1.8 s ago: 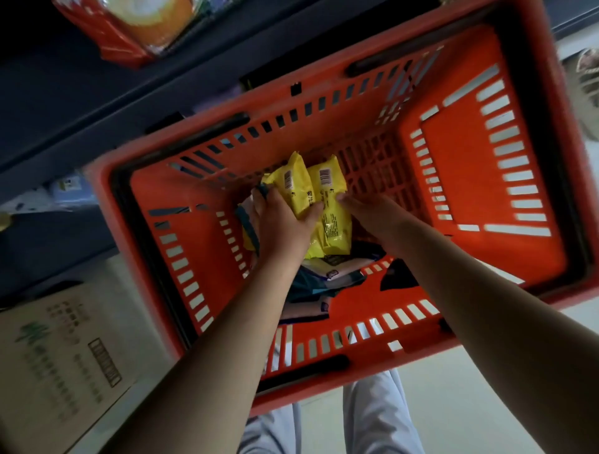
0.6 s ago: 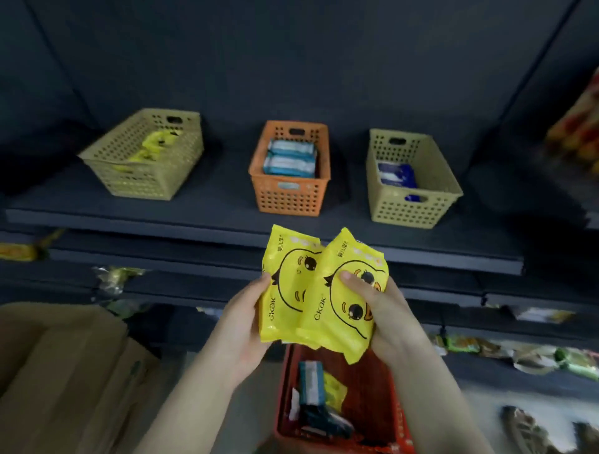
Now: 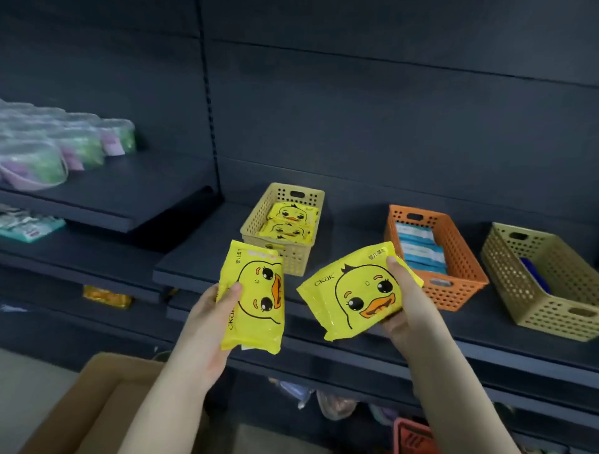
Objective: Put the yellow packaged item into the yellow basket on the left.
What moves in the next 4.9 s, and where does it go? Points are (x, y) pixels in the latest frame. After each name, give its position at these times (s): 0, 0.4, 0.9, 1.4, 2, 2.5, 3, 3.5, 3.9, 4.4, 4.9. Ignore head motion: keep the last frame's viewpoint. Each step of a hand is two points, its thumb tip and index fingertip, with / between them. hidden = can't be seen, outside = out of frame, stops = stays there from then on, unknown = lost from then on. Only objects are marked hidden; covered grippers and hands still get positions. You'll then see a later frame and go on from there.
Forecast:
yellow duck wipes pack: (360, 292) (334, 210) (286, 215) (280, 223) (274, 221) stops
yellow duck wipes pack: (255, 296) (250, 226) (245, 186) (257, 183) (255, 179) (256, 178) (295, 192) (291, 202) stops
left hand: (240, 283)/(248, 278) (240, 214)/(244, 215) (236, 175)/(240, 178) (250, 173)/(254, 177) (247, 170)/(251, 172) (248, 161)/(254, 167) (270, 171)/(274, 168) (268, 180)/(269, 180) stops
right hand: (379, 258)/(376, 267) (347, 205)/(356, 208) (297, 208)/(308, 198) (282, 213)/(290, 206) (264, 218)/(272, 204) (282, 177)/(291, 179) (304, 173)/(312, 173) (300, 191)/(313, 187) (269, 206)/(278, 196) (268, 203)/(281, 195) (264, 208)/(280, 195)

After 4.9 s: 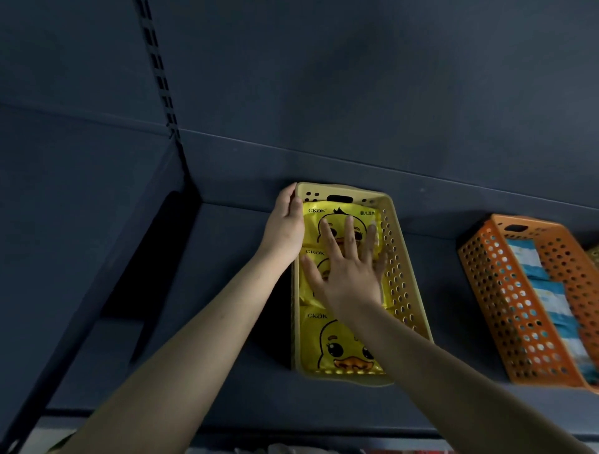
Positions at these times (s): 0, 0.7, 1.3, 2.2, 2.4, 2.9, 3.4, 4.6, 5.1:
left hand: (297, 193)/(295, 180) (301, 194)/(296, 180) (567, 429)/(556, 377) outside outside outside outside outside outside
right hand: (305, 254)/(326, 217) (309, 247)/(328, 216) outside outside outside outside outside outside outside

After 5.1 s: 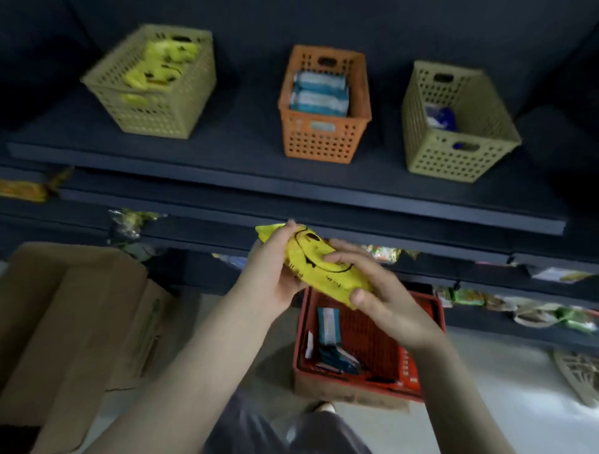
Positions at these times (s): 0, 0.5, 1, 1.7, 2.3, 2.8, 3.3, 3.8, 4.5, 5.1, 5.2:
yellow duck wipes pack: (318, 263) (69, 124) outside (128, 72) (117, 67) (111, 70) (101, 64) stops
left hand: (296, 219)/(307, 230) (28, 115)/(29, 104) (47, 15)/(64, 26) (117, 21)/(125, 17) (126, 34)/(134, 27) (122, 29)/(134, 28) (119, 29)/(133, 27) (119, 32)/(130, 24) (119, 34)/(129, 26) (130, 19)/(134, 8) (147, 30)/(156, 19)
right hand: (341, 277)/(326, 259) (143, 130)/(160, 126) (116, 24)/(117, 31) (137, 78)/(145, 82) (126, 70)/(138, 82) (127, 77)/(147, 61) (120, 72)/(148, 51) (115, 60)/(153, 44) (143, 63)/(159, 46) (163, 13)/outside (193, 43)/(218, 26)

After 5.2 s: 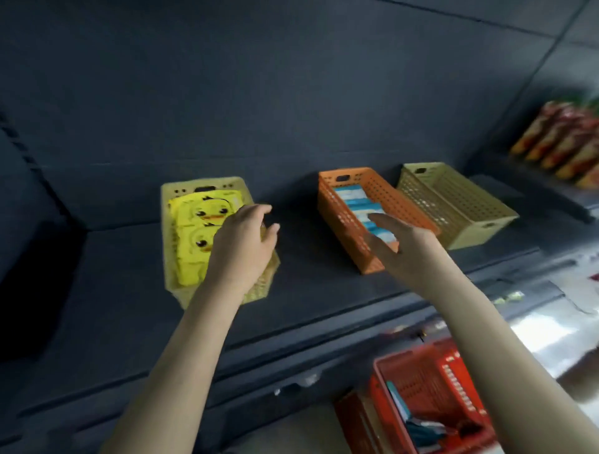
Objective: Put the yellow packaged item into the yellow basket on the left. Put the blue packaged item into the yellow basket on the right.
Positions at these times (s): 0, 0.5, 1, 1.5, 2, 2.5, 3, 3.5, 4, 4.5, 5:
dark blue and white alcohol wipes pack: hidden hidden (433, 430) (433, 430) (432, 428) (436, 421) (426, 412) (427, 417) (427, 415) (441, 389) (521, 335)
dark blue and white alcohol wipes pack: hidden hidden (475, 432) (475, 432) (475, 432) (475, 432) (475, 432) (463, 429) (461, 429) (493, 380) (590, 309)
left hand: (273, 223)/(267, 206) (463, 431)/(454, 412) (446, 427)/(437, 421) (415, 398)/(399, 398) (403, 401)/(388, 405) (416, 405)/(406, 416) (421, 411)/(418, 412) (419, 414)/(417, 415) (419, 411)/(417, 413) (438, 391)/(432, 387) (517, 345)/(501, 330)
right hand: (365, 236)/(367, 212) outside (525, 437)/(516, 430) (448, 415)/(447, 423) (437, 423)/(435, 418) (444, 417)/(439, 411) (461, 416)/(460, 415) (475, 437)/(463, 426) (470, 438)/(455, 423) (496, 385)/(486, 376) (582, 304)/(572, 298)

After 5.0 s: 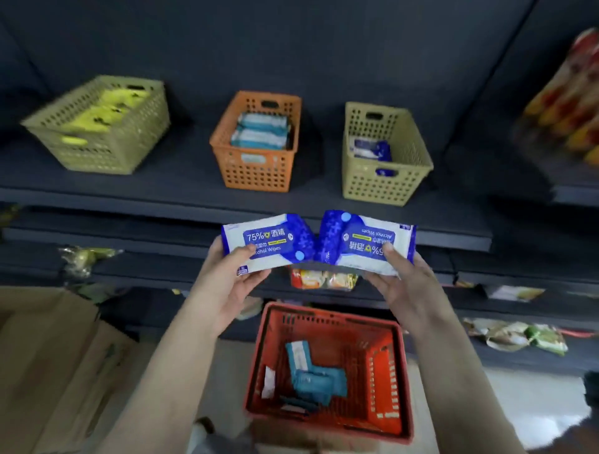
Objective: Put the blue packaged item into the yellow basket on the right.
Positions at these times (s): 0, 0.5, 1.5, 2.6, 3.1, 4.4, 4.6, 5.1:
dark blue and white alcohol wipes pack: (269, 243) (99, 133) (298, 89) (324, 82) (348, 97) (367, 152) (371, 149) (371, 149)
dark blue and white alcohol wipes pack: (367, 243) (205, 141) (373, 101) (366, 136) hidden (374, 139) stops
left hand: (254, 248)/(251, 231) (83, 123)/(95, 116) (290, 88)/(290, 85) (314, 82)/(312, 82) (339, 94)/(340, 94) (350, 119)/(349, 105) (347, 114)/(344, 104) (256, 160)/(270, 147)
right hand: (382, 247)/(378, 239) (236, 139)/(230, 141) (378, 100)/(383, 100) (367, 140)/(367, 132) (367, 93)/(368, 99) (362, 154)/(370, 147) (371, 135)/(383, 127) (317, 180)/(334, 164)

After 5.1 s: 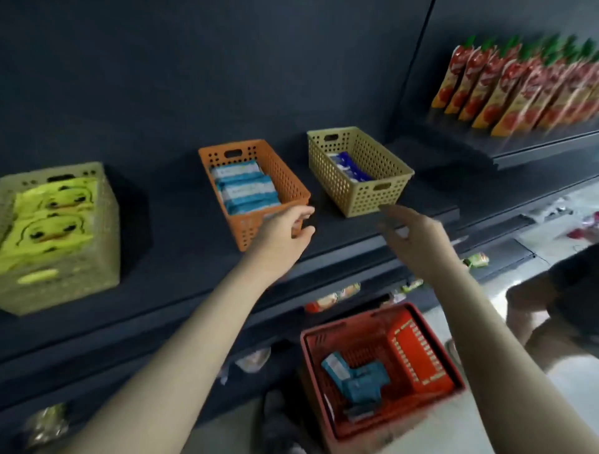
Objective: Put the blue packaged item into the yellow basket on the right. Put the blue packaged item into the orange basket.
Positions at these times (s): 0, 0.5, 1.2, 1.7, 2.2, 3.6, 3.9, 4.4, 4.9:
light blue and white wipes pack: (337, 368) (337, 368) (337, 368) (338, 372) (343, 366) (144, 347) (148, 302) (184, 180) (181, 177)
light blue and white wipes pack: (373, 372) (373, 372) (373, 372) (375, 378) (380, 357) (191, 317) (192, 282) (229, 172) (264, 148)
left hand: (311, 227)/(315, 209) (344, 424)/(341, 403) (348, 376)/(335, 376) (338, 372)/(327, 377) (338, 365)/(332, 366) (120, 345)/(121, 338) (130, 296)/(131, 289) (172, 171)/(177, 170) (166, 164)/(165, 163)
right hand: (379, 226)/(380, 206) (425, 417)/(421, 397) (388, 371)/(386, 365) (372, 372)/(376, 371) (382, 349)/(384, 348) (232, 289)/(187, 299) (189, 276)/(189, 264) (215, 171)/(218, 169) (262, 145)/(267, 147)

